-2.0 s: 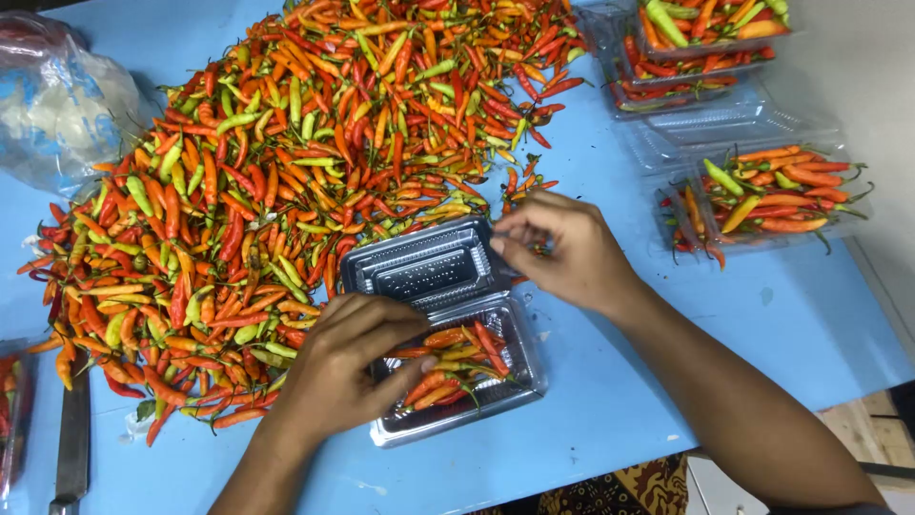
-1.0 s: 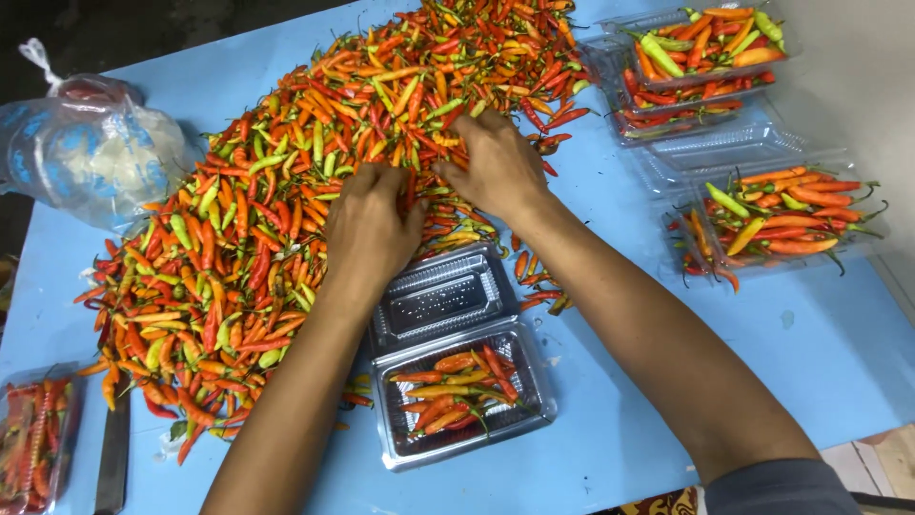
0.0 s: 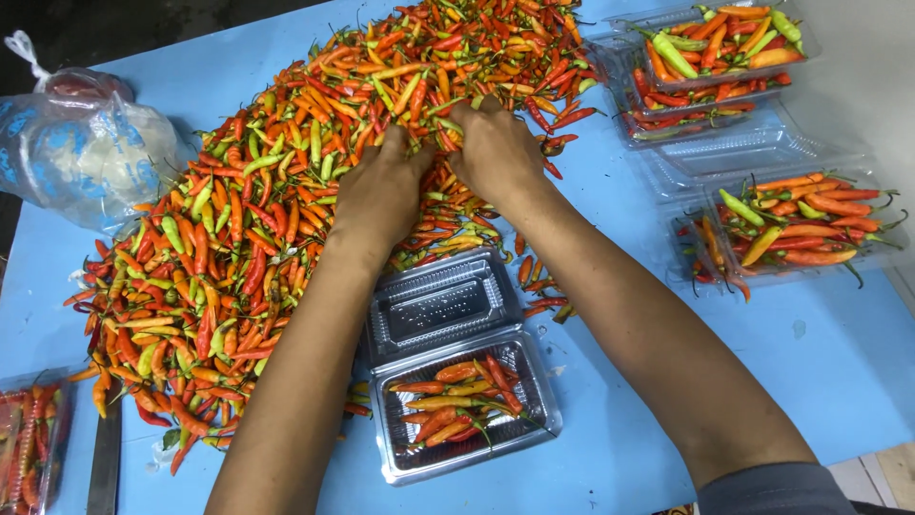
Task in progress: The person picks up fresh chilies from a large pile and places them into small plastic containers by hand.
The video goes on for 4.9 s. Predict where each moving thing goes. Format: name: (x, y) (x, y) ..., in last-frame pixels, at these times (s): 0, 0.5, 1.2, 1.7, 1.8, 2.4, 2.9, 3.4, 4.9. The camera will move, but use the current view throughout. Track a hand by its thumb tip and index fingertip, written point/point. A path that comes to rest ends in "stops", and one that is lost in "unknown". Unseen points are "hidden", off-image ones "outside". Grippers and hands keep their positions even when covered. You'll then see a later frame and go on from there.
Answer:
handful of orange, yellow and green chilies: hidden (438, 141) (436, 144) (414, 192) (411, 224) (461, 375) (465, 390) (466, 384) (453, 390)
left hand: (407, 184)/(436, 157) (423, 176)/(434, 149) (439, 157)/(434, 121) (418, 217)/(406, 171) (417, 249)/(405, 203) (437, 402)/(464, 380) (451, 445)/(450, 369) (437, 420)/(441, 408) (430, 338)/(419, 298)
right hand: (457, 157)/(452, 124) (454, 159)/(448, 138) (440, 161)/(438, 130) (420, 210)/(413, 171) (418, 243)/(414, 199) (472, 391)/(467, 366) (501, 393)/(482, 378) (496, 396)/(495, 385) (486, 392)/(490, 387)

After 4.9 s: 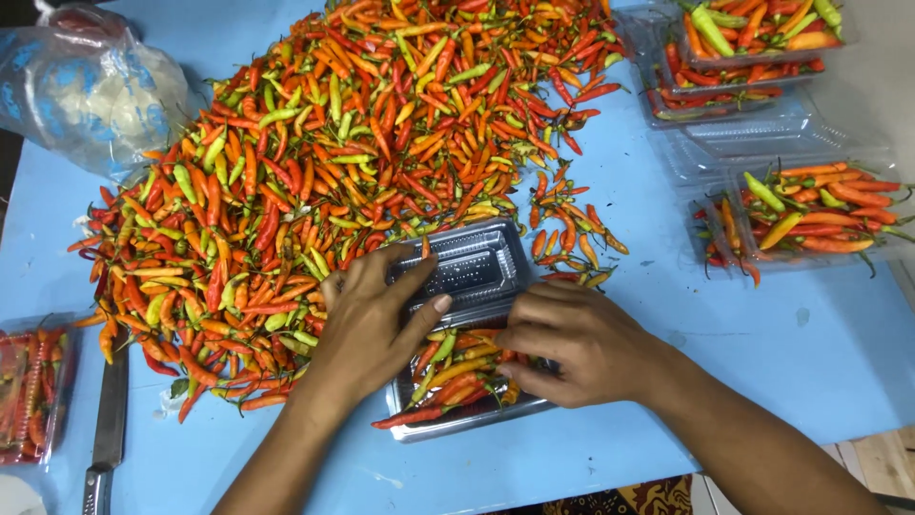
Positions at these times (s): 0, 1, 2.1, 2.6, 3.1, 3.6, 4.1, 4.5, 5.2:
long red chili: (412, 418) (427, 413) (433, 412) (464, 446) (477, 437) (445, 394) (461, 399) hidden hidden
left hand: (445, 306)/(433, 267) (413, 415)/(419, 370) (420, 418)/(415, 413) (452, 430)/(450, 417) (461, 439)/(452, 446) (419, 405)/(417, 399) (447, 408)/(438, 410) (467, 404)/(469, 353) (474, 403)/(473, 362)
right hand: (500, 361)/(504, 357) (499, 353)/(503, 339) (493, 355)/(497, 339) (487, 411)/(489, 385) (489, 421)/(495, 397) (504, 359)/(494, 367) (505, 384)/(505, 397) (513, 379)/(518, 393) (514, 357)/(498, 356)

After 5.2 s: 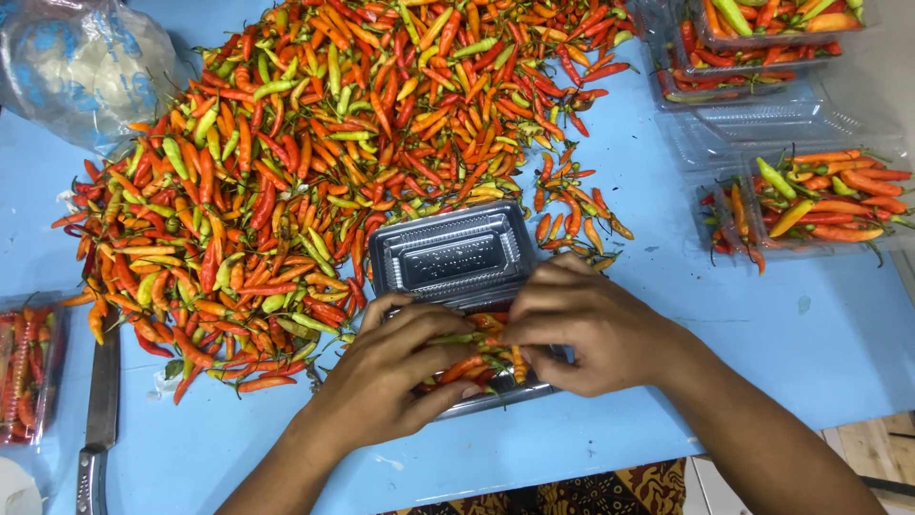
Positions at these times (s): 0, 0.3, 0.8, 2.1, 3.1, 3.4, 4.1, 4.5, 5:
small handful of red chilies: hidden hidden hidden hidden hidden hidden (373, 192) (374, 196) (417, 269)
left hand: (480, 390)/(479, 349) (484, 386)/(490, 367) (441, 346)/(439, 326) (320, 253)/(311, 232) (355, 247)/(349, 228) (356, 244)/(355, 212) (362, 215)/(365, 196) (367, 207)/(373, 192) (410, 265)/(422, 265)
right hand: (521, 343)/(505, 343) (514, 353)/(507, 359) (513, 345)/(503, 343) (395, 191)/(375, 156) (380, 195)/(350, 186) (386, 196)/(361, 167) (401, 201)/(373, 176) (390, 201)/(368, 178) (439, 281)/(423, 251)

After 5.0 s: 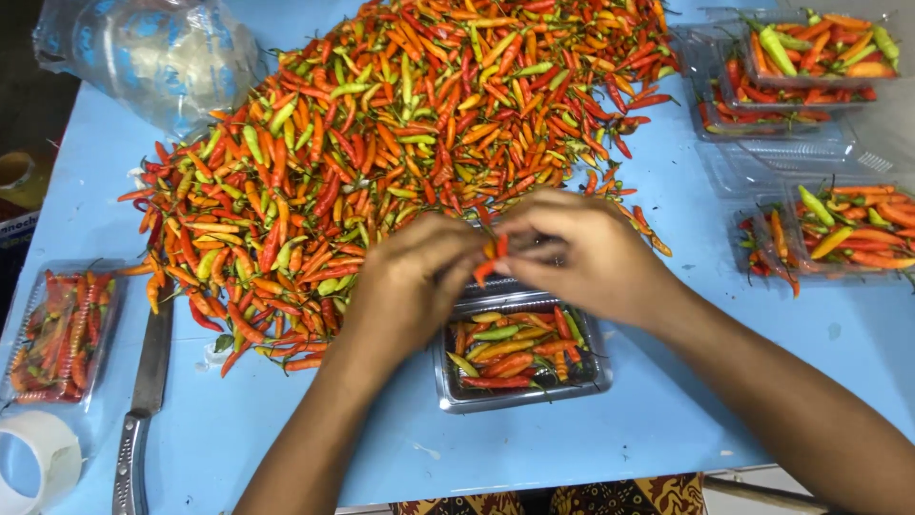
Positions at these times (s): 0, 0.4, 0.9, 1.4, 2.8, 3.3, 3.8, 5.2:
small handful of red chilies: (490, 257) (544, 336) (561, 317) (551, 322) (551, 322) (551, 322) (556, 332) (547, 336)
left hand: (480, 255)/(493, 255) (532, 352)/(537, 357) (537, 363)/(543, 339) (492, 365)/(506, 345) (494, 334)/(503, 332) (505, 335)/(507, 323) (527, 342)/(540, 320) (440, 269)/(431, 262)
right hand: (505, 272)/(493, 243) (553, 349)/(541, 342) (575, 334)/(568, 313) (573, 339)/(592, 333) (560, 421)/(569, 401) (557, 422)/(569, 394) (579, 355)/(579, 356) (585, 284)/(583, 248)

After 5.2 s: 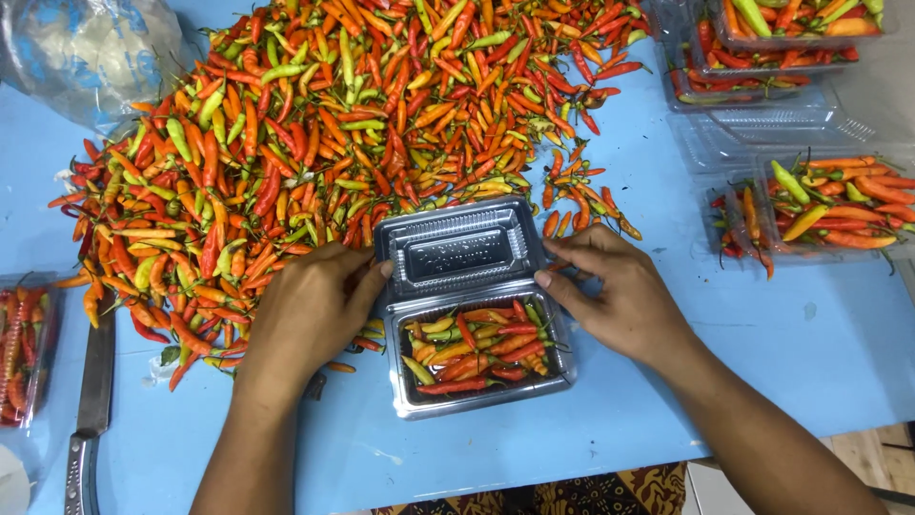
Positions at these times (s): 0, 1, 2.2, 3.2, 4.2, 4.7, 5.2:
left hand: (388, 269)/(381, 261) (384, 266)/(374, 237) (401, 258)/(378, 218) (381, 242)/(367, 214) (390, 282)/(393, 299) (382, 268)/(391, 291) (396, 352)/(398, 273)
right hand: (544, 278)/(542, 238) (539, 282)/(538, 237) (542, 285)/(537, 240) (552, 276)/(547, 251) (564, 258)/(554, 264) (551, 280)/(544, 276) (556, 306)/(545, 234)

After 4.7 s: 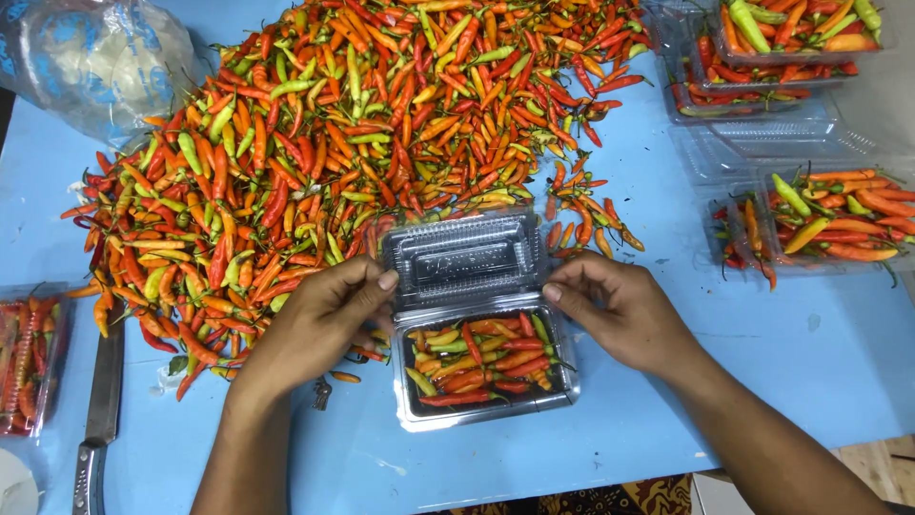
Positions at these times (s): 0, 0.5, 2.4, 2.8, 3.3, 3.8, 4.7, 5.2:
clear plastic clamshell container: (475, 318) (478, 315) outside outside outside outside outside outside
left hand: (389, 279)/(398, 302) (402, 362)/(405, 284) outside outside outside outside (354, 219)/(339, 193) (338, 233)/(326, 209)
right hand: (555, 291)/(549, 287) (561, 317)/(550, 245) unknown

